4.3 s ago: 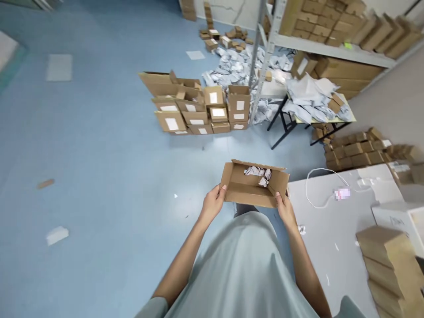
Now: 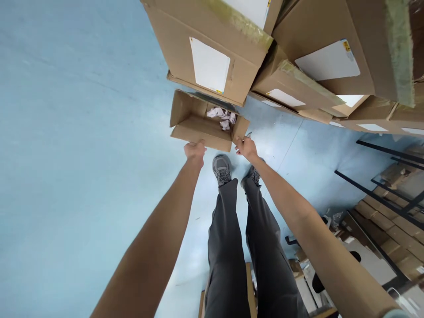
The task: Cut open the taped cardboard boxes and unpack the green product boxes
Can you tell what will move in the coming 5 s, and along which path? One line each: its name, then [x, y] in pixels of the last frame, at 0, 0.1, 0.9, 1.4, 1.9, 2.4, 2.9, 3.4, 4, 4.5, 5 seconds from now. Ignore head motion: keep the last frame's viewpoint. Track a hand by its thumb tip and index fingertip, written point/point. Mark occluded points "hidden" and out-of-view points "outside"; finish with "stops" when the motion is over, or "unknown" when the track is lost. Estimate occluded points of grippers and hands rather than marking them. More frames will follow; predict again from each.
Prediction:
open cardboard box with paper scraps: [208, 121] [210, 121] [220, 110] stops
right hand: [236, 137]/[234, 141] [237, 135]/[235, 139] [272, 231]/[278, 242] outside outside outside outside outside outside outside unknown

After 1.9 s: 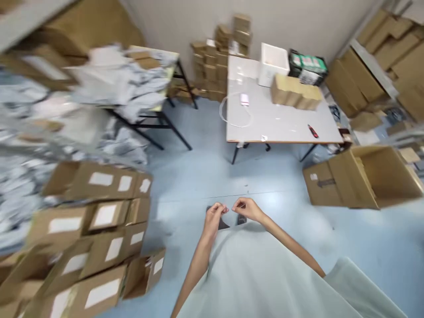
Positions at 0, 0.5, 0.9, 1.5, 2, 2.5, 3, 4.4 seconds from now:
white paper scrap: [264, 138] [264, 138] [263, 135] [258, 119] [270, 119] [222, 183] [82, 294] hidden
left hand: [225, 205]/[220, 213] [266, 156]/[262, 157] [264, 139]/[266, 138] [263, 118]/[258, 119] [272, 114]/[267, 121] [223, 179]/[220, 183] [64, 302]/[77, 298] [214, 171]/[212, 169]
right hand: [229, 210]/[234, 211] [277, 166]/[278, 172] [291, 130]/[290, 138] [283, 116]/[282, 118] [274, 121]/[269, 121] [225, 181]/[221, 186] [103, 284]/[77, 305] [216, 178]/[212, 169]

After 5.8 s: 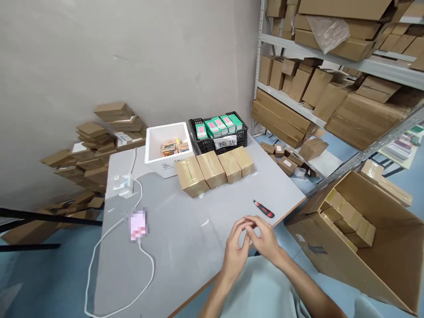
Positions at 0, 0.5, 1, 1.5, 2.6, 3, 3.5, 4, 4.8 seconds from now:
taped cardboard box with white label: [242, 161] [242, 161] [241, 162] [259, 166] [221, 231] [218, 227] [222, 227] [222, 222] [225, 232]
left hand: [247, 229]/[252, 223] [235, 203]/[237, 202] [247, 200]/[247, 201] [230, 220]/[233, 217] unknown
right hand: [245, 228]/[241, 219] [236, 172]/[242, 164] [239, 170]/[247, 160] [259, 172]/[267, 166] [239, 232]/[241, 213] [232, 228]/[231, 221] [240, 221]/[239, 220] [239, 222]/[238, 222] [244, 220]/[241, 217]

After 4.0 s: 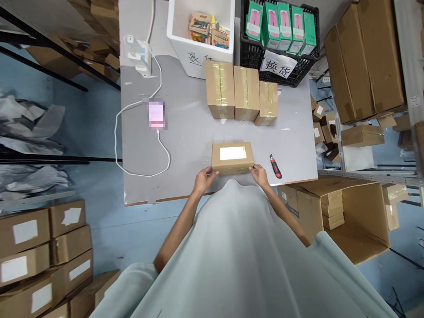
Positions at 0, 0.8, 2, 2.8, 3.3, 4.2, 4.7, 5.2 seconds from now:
taped cardboard box with white label: [233, 157] [231, 166] [231, 162] [231, 167] [239, 166] [232, 162] [245, 160] [244, 162]
left hand: [217, 172]/[216, 168] [210, 171]/[209, 165] [213, 167]/[216, 170] [212, 170]/[211, 167] [216, 163]/[216, 164] [219, 164]/[217, 162] [225, 158]/[224, 160] [227, 162]/[226, 159]
right hand: [249, 168]/[247, 167] [254, 168]/[251, 164] [249, 176]/[247, 168] [251, 167]/[248, 167] [262, 166]/[260, 166] [242, 163]/[240, 159] [264, 157]/[266, 156] [258, 160]/[258, 152]

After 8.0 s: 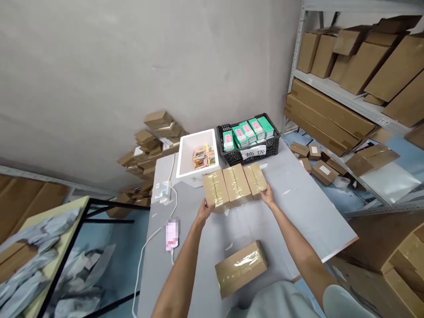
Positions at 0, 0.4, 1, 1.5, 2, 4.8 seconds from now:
taped cardboard box with white label: [241, 269] [241, 269] [241, 269] [248, 259] [247, 262] [253, 263]
row of three taped cardboard boxes: [235, 184] [251, 182] [261, 171] stops
red and black utility knife: [298, 241] [298, 241] [298, 241] [289, 238] [247, 265] [275, 246]
left hand: [217, 199]/[210, 195] [234, 198]/[227, 192] [255, 212]/[244, 205] [245, 269]/[225, 252] [240, 285]/[231, 250] [238, 258]/[234, 251]
right hand: [256, 187]/[260, 180] [275, 186]/[277, 179] [285, 203]/[293, 195] [289, 237]/[288, 232] [249, 264]/[253, 261] [274, 249]/[277, 247]

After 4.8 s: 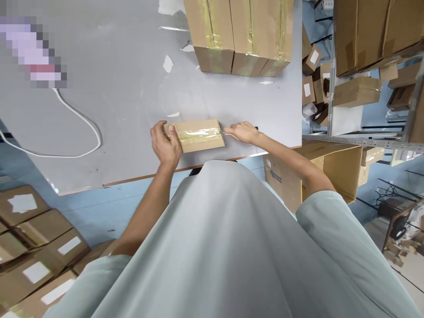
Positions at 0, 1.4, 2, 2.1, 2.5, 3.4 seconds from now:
taped cardboard box with white label: [197, 136] [185, 134] [173, 138] [179, 135] [181, 134] [184, 133]
red and black utility knife: [229, 130] [174, 85] [149, 130] [169, 143] [171, 146] [171, 149]
left hand: [175, 123]/[171, 118] [163, 130]/[166, 128] [156, 131]/[165, 128] [156, 131]/[165, 128] [160, 130]/[166, 128] [161, 132]/[169, 127]
right hand: [226, 133]/[229, 133] [139, 26]/[156, 48] [135, 125]/[149, 127] [161, 142]/[171, 143] [169, 150]/[179, 148] [170, 154]/[179, 151]

